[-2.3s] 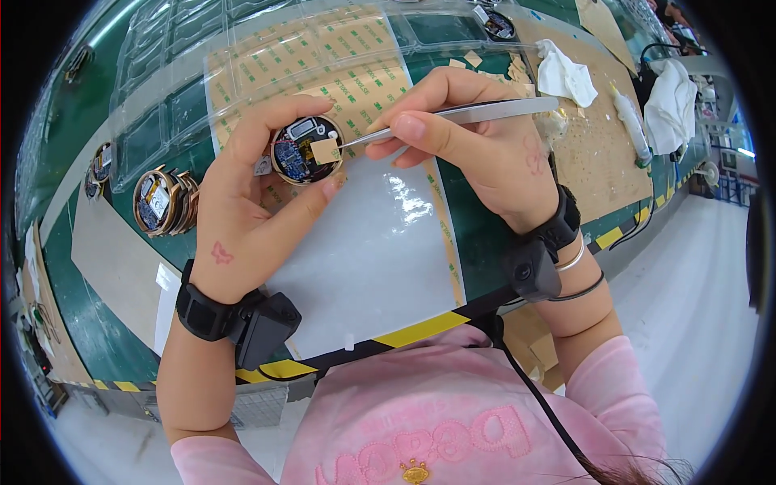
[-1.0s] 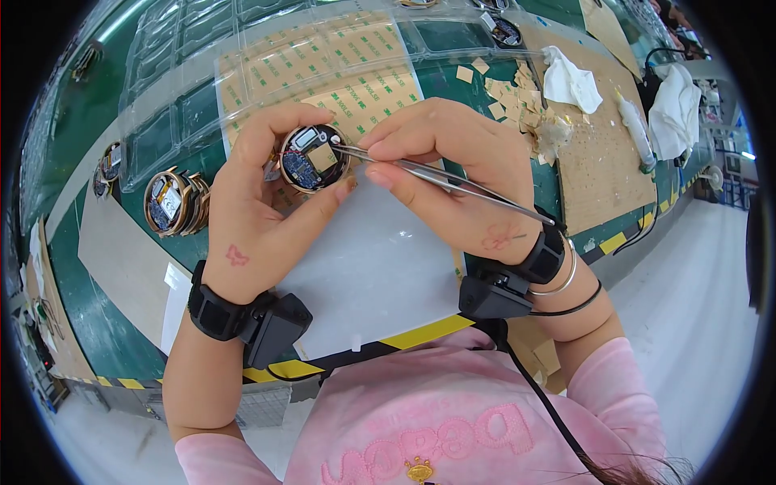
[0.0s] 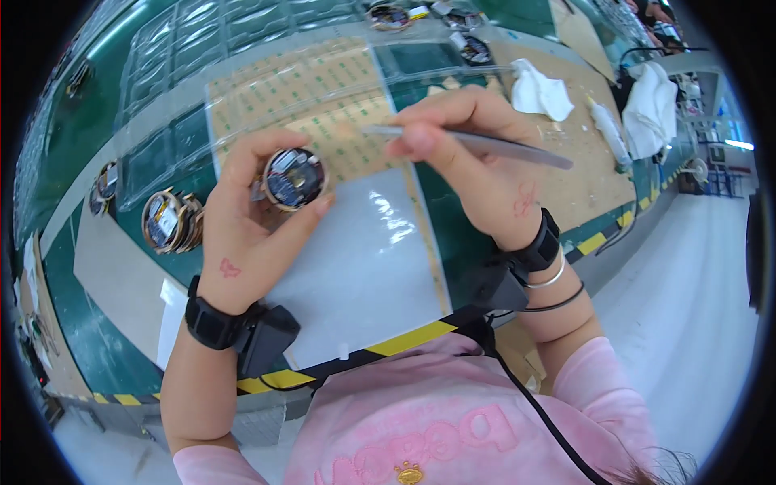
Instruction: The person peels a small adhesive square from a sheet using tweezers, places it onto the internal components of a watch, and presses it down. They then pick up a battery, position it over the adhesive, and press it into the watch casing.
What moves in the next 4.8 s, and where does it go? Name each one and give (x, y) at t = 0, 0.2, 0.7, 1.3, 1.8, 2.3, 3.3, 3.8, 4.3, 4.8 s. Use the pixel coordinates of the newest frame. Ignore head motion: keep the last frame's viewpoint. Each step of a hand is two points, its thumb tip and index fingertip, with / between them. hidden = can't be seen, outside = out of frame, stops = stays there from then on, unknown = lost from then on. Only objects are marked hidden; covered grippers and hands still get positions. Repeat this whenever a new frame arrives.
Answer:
metal tweezers: (473, 142) (527, 127) (543, 155) (370, 224) (334, 243) (351, 230) (391, 199) (394, 190) (393, 186) (380, 179)
round rose-gold watch casing: (295, 177) (297, 180) (300, 170) (314, 149) (328, 139) (321, 156) (321, 166) (327, 182) (317, 181) (313, 177)
small tan adhesive backing square: (347, 131) (422, 106) hidden hidden hidden hidden hidden hidden hidden hidden
small silver battery: (257, 190) (263, 193) (266, 188) (281, 187) (304, 172) (332, 157) (337, 160) (322, 164) stops
left hand: (325, 206)/(305, 144) (325, 205)/(304, 145) (325, 194)/(305, 137) (321, 214)/(302, 116) (320, 235)/(306, 107) (322, 200)/(314, 116) (315, 188)/(315, 129) (321, 188)/(332, 148) (315, 182)/(321, 148) (311, 177)/(314, 139)
right hand: (405, 144)/(406, 131) (466, 108)/(470, 103) (502, 133)/(500, 124) (336, 181)/(305, 173) (328, 200)/(290, 181) (341, 179)/(339, 153) (356, 162)/(343, 149) (342, 167)/(343, 150) (343, 172)/(344, 153) (341, 176)/(347, 160)

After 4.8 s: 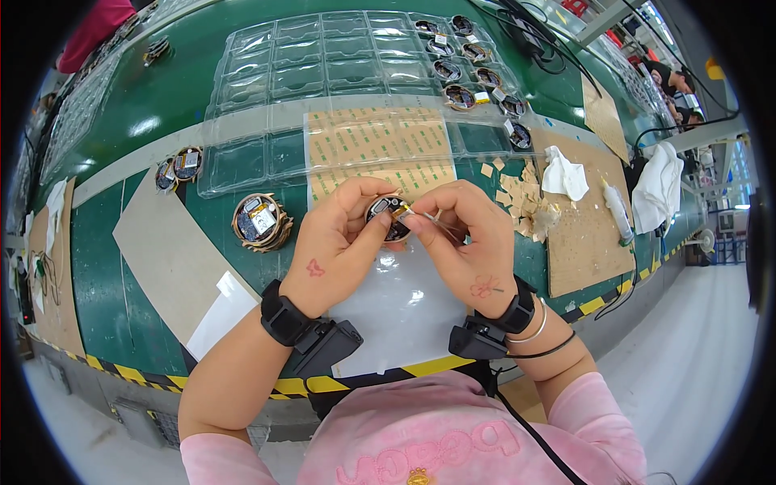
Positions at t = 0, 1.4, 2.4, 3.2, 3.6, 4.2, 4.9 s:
metal tweezers: (444, 229) (419, 218) (445, 211) (438, 210) (429, 200) (441, 202) (469, 189)
round rose-gold watch casing: (389, 217) (390, 209) (389, 216) (401, 225) (396, 217) (413, 220) (400, 221)
small silver battery: (403, 211) (396, 208) (396, 219) (407, 224) (402, 221) (420, 219) (406, 218)
left hand: (388, 217)/(395, 187) (384, 220)/(392, 181) (386, 221)/(404, 183) (411, 255)/(416, 196) (407, 249)/(411, 190) (414, 253)/(416, 193) (421, 257)/(411, 188)
right hand: (413, 221)/(423, 210) (419, 214)/(411, 198) (404, 214)/(407, 212) (402, 228)/(398, 211) (407, 221)/(393, 216) (414, 225)/(401, 210) (433, 205)/(415, 203)

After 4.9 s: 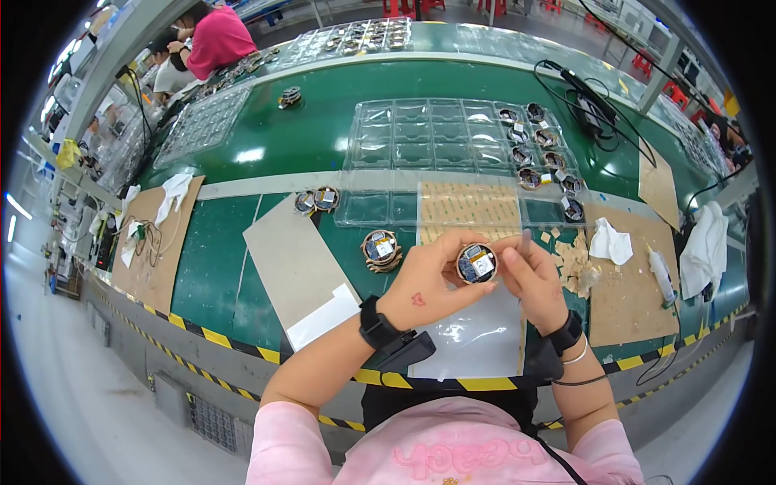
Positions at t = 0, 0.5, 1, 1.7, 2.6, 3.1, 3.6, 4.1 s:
metal tweezers: (525, 246) (518, 248) (514, 251) (512, 249) (510, 252) (507, 251) (506, 252) (497, 254)
round rose-gold watch casing: (477, 263) (313, 189) (323, 200) (315, 185) hidden hidden hidden hidden
small silver battery: (481, 263) (318, 187) (325, 200) (316, 182) hidden hidden hidden hidden
round rose-gold watch casing: (306, 202) hidden hidden (291, 186) (292, 193) (298, 203) (303, 198) (299, 183)
left hand: (487, 289)/(486, 241) (322, 196)/(315, 169) (325, 216)/(332, 189) (304, 198)/(293, 175) (302, 202)/(301, 180) (306, 214)/(300, 195) (312, 209)/(306, 192) (304, 191)/(297, 162)
right hand: (500, 255)/(488, 254) (497, 252)/(490, 259) (494, 255)/(487, 263) (493, 253)/(485, 261) (493, 256)/(485, 263) (491, 256)/(483, 264) (490, 258)/(483, 265) (481, 258)/(475, 262)

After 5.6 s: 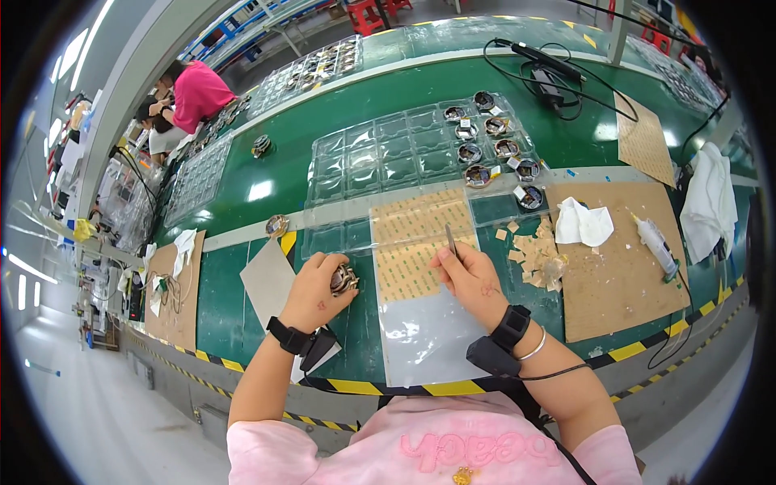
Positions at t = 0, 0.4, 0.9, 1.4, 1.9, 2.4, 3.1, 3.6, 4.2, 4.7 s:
metal tweezers: (452, 245) (456, 258) (460, 275) (434, 269) (423, 323) (420, 327) (440, 299) (468, 257) (452, 300) (452, 296)
round rose-gold watch casing: (477, 176) (477, 176) (477, 176) (477, 176) (477, 176) (476, 177) (410, 195) (404, 293) (399, 295) (399, 299)
left hand: (350, 291)/(344, 262) (344, 284)/(337, 248) (317, 292)/(295, 253) (297, 291)/(296, 265) (455, 183)/(449, 170) (472, 185)/(454, 176) (407, 191)/(419, 175) (415, 315)/(414, 268) (409, 314)/(408, 274) (407, 320)/(407, 279)

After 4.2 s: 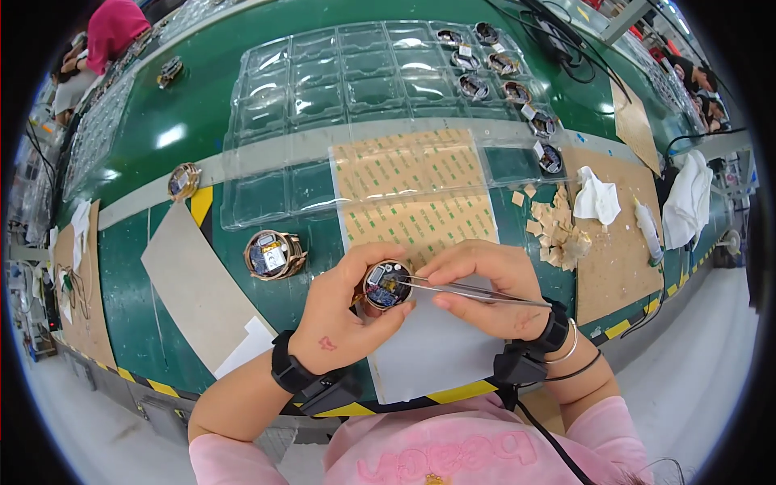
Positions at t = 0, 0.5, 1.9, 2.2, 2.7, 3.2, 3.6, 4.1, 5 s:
metal tweezers: (475, 292) (475, 288) (477, 291) (476, 292) (475, 282) (474, 278) (465, 311) (462, 327) (438, 356)
right hand: (440, 302)/(436, 280) (437, 301)/(433, 285) (442, 302)/(440, 285) (438, 301)/(437, 283) (437, 298)/(431, 282) (438, 293)/(431, 281) (434, 310)/(429, 301) (435, 316)/(428, 305) (413, 302)/(402, 282)

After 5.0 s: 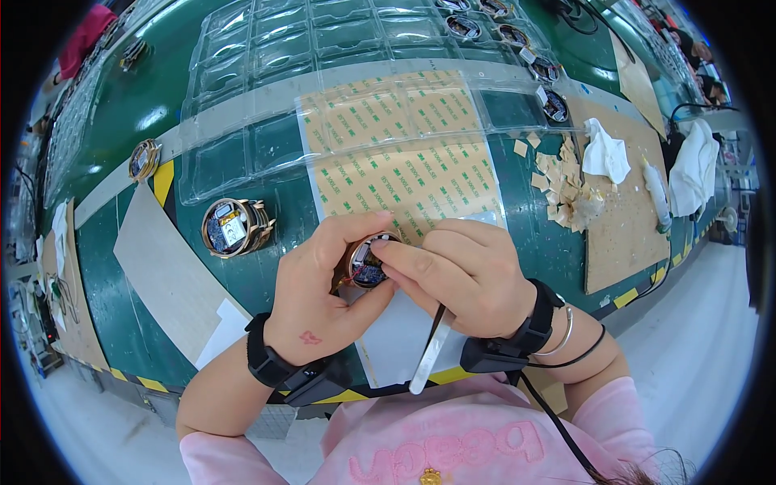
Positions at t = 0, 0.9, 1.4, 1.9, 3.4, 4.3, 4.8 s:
metal tweezers: (434, 337) (431, 336) (441, 332) (453, 330) (399, 306) (517, 206) (582, 204)
round rose-gold watch casing: (372, 259) (370, 274) (377, 276) (381, 282) (337, 248) (347, 241) (343, 244)
left hand: (390, 279)/(382, 218) (381, 290)/(371, 235) (402, 291)/(387, 237) (403, 298)/(394, 244) (363, 261)/(337, 210) (373, 268)/(351, 212) (374, 270)/(351, 214)
right hand: (403, 271)/(386, 249) (395, 276)/(392, 265) (419, 284)/(396, 269) (426, 289)/(411, 280) (389, 270)/(391, 248) (487, 206)/(484, 194) (574, 195)/(580, 191)

